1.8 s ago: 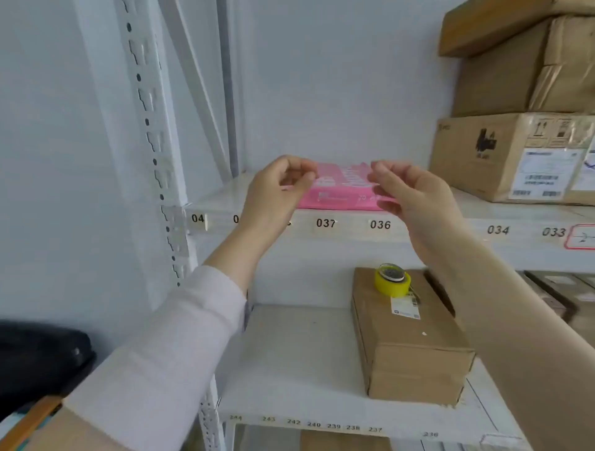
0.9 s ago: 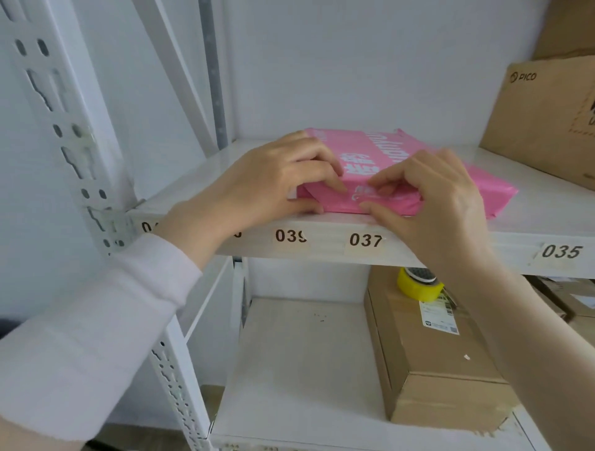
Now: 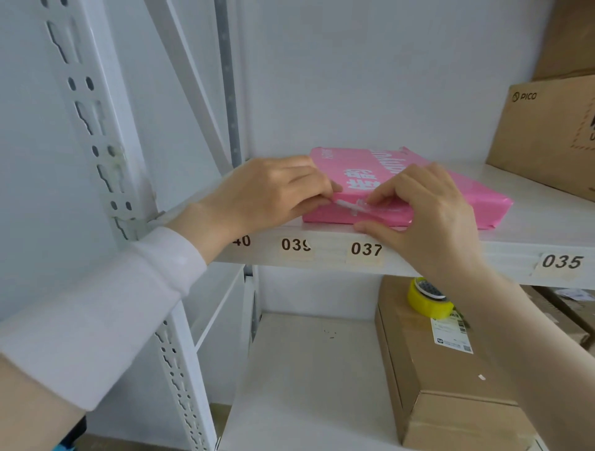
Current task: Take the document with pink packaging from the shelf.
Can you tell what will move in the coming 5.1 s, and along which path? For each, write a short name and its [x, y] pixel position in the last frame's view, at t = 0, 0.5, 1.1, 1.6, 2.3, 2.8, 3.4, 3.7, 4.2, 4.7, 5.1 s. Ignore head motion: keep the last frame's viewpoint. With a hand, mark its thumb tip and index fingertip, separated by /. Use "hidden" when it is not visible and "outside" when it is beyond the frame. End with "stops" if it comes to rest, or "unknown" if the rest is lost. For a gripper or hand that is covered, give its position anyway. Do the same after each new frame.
pink paper ream package: [390, 184] [395, 182] [398, 181] [411, 183] [411, 185] [412, 185] [402, 185] [400, 186] [403, 186] [409, 184] [389, 183]
left hand: [331, 189]/[329, 193] [363, 199]/[355, 196] [394, 207]/[380, 188] [420, 195]/[401, 193] [475, 185]/[454, 178] [488, 182]/[481, 174] [470, 212]/[450, 211] [469, 214]/[455, 208] [466, 222]/[449, 221] [432, 230]/[418, 217] [330, 209]/[335, 188]
right hand: [353, 220]/[373, 203] [362, 198]/[372, 196] [414, 202]/[421, 199] [474, 230]/[489, 213] [492, 183]/[498, 178] [485, 194]/[494, 198] [507, 204]/[515, 206] [523, 203]/[530, 199] [502, 209]/[524, 216] [521, 235]/[494, 227] [397, 214]/[399, 209]

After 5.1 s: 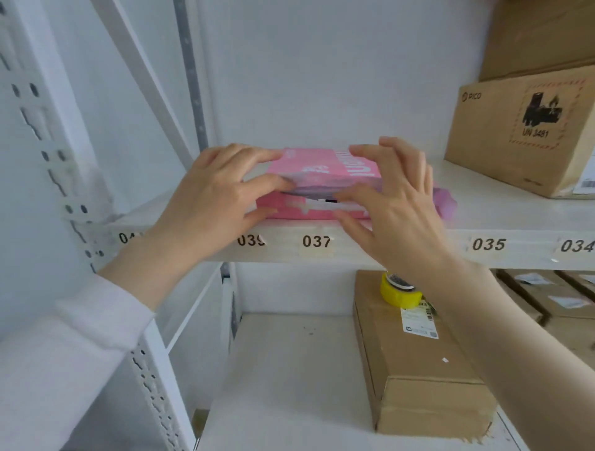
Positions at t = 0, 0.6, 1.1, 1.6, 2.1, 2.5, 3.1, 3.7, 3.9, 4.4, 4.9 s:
pink paper ream package: [330, 179] [348, 180] [351, 179] [339, 179] [352, 180] [344, 175] [346, 175] [343, 173] [343, 172] [345, 170] [343, 176]
left hand: [278, 204]/[284, 185] [267, 197]/[261, 199] [265, 198]/[270, 188] [284, 214]/[268, 209] [297, 204]/[302, 190] [308, 191]/[317, 190] [311, 186]/[307, 192] [305, 177]/[310, 185] [307, 179]/[309, 187] [316, 172]/[314, 179] [312, 183]/[306, 188]
right hand: [339, 207]/[343, 203] [292, 197]/[301, 201] [287, 216]/[292, 220] [369, 212]/[371, 202] [388, 200]/[384, 209] [394, 192]/[396, 194] [388, 182]/[391, 187] [387, 174]/[388, 177] [378, 179]/[385, 184] [383, 175]/[384, 178] [388, 187]/[390, 191]

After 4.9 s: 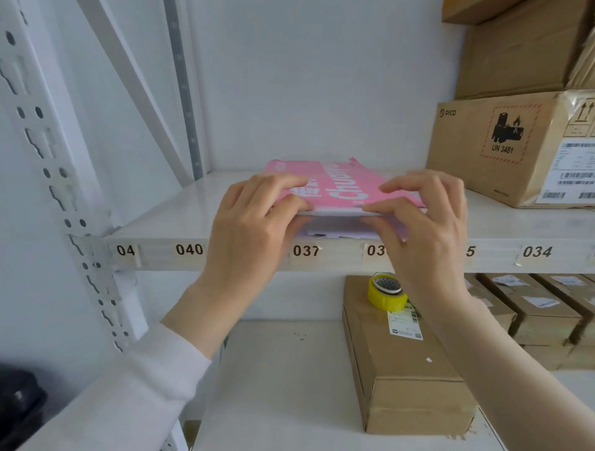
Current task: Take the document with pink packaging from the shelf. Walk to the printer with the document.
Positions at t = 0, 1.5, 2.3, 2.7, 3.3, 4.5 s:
pink paper ream package: [333, 189] [324, 198] [324, 198] hidden hidden hidden
thin stack of white paper: [337, 212] [350, 305] outside hidden hidden hidden
left hand: [304, 199]/[299, 203] [305, 353]/[306, 315] outside unknown
right hand: [373, 202]/[375, 205] [419, 367]/[404, 333] outside unknown

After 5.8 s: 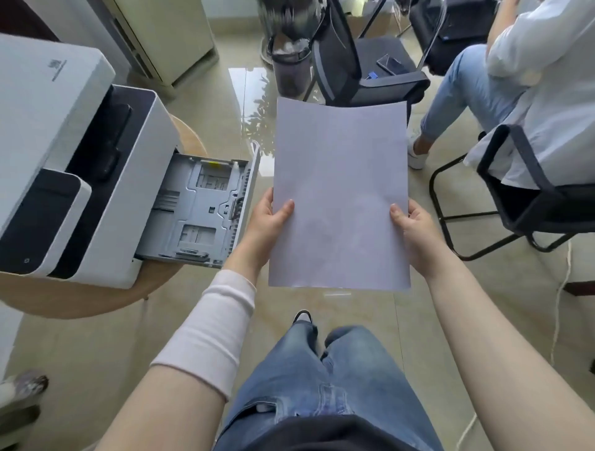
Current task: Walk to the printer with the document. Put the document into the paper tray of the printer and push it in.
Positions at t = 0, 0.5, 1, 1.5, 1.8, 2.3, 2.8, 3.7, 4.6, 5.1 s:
thin stack of white paper: [340, 195] [361, 116] [306, 68] [261, 84] [255, 96] [259, 149] [243, 186] [218, 199] [203, 199] [196, 202]
left hand: [293, 202]/[294, 185] [323, 129]/[320, 116] [273, 88]/[268, 76] [237, 112]/[227, 104] [240, 126]/[228, 119] [252, 180]/[241, 183] [233, 218]/[225, 219] [205, 229]/[201, 230] [199, 228]/[199, 232] [196, 234]/[197, 239]
right hand: [389, 205]/[381, 196] [404, 117]/[394, 112] [344, 58]/[334, 56] [292, 66]/[284, 63] [278, 73]/[273, 76] [267, 121]/[267, 126] [252, 154]/[248, 161] [228, 170]/[225, 175] [229, 171]/[225, 176] [218, 172]/[223, 178]

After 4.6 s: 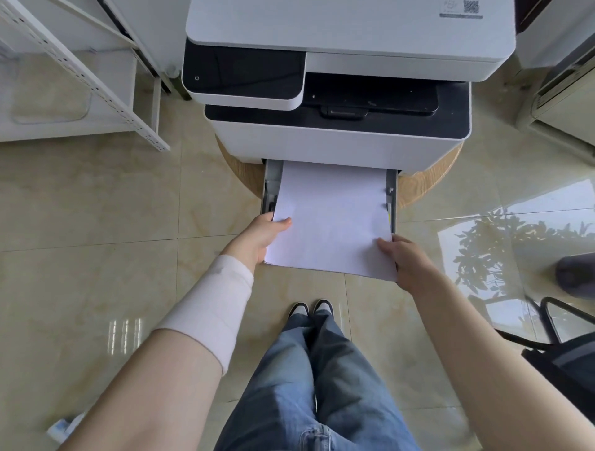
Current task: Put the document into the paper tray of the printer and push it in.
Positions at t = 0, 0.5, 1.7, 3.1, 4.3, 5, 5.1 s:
thin stack of white paper: [333, 216] [328, 207] stops
left hand: [291, 221]/[292, 218] [287, 217]/[287, 215] [285, 223]/[282, 222] [304, 241]/[258, 202] [282, 228]/[261, 205] [272, 225]/[269, 209] [270, 223]/[269, 209]
right hand: [375, 242]/[370, 236] [373, 228]/[371, 231] [374, 233]/[376, 225] [356, 247]/[400, 227] [376, 234]/[398, 228] [386, 229]/[386, 224] [391, 227]/[389, 223]

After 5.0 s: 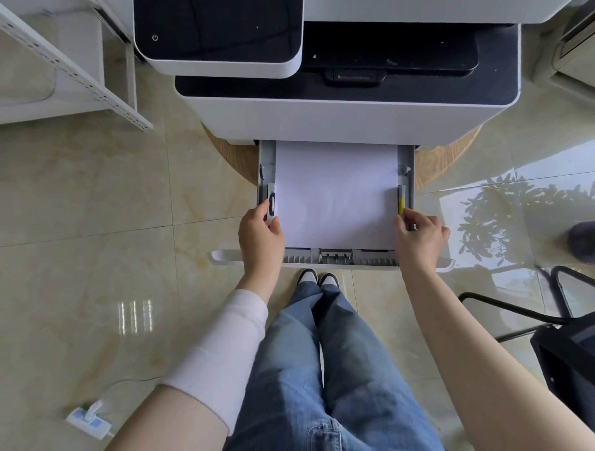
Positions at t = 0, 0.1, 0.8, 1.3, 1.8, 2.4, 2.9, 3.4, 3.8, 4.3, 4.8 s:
grey printer paper tray: [336, 206] [336, 206] [336, 206] [336, 206] [336, 206] [337, 207] [337, 190] [337, 164] [337, 160] stops
left hand: [271, 218]/[266, 200] [269, 217]/[266, 200] [270, 218]/[265, 198] [277, 213]/[266, 195] [314, 259]/[269, 214] [282, 258]/[235, 220] [280, 223]/[230, 187] [282, 169]/[206, 129] [270, 165]/[200, 118] [267, 160]/[204, 118] [267, 158]/[203, 120]
right hand: [403, 217]/[402, 210] [409, 213]/[405, 208] [404, 213]/[404, 206] [396, 208]/[407, 200] [379, 253]/[425, 221] [379, 260]/[437, 229] [380, 227]/[461, 207] [383, 175]/[474, 167] [397, 171]/[471, 144] [396, 167]/[449, 131] [394, 171]/[443, 136]

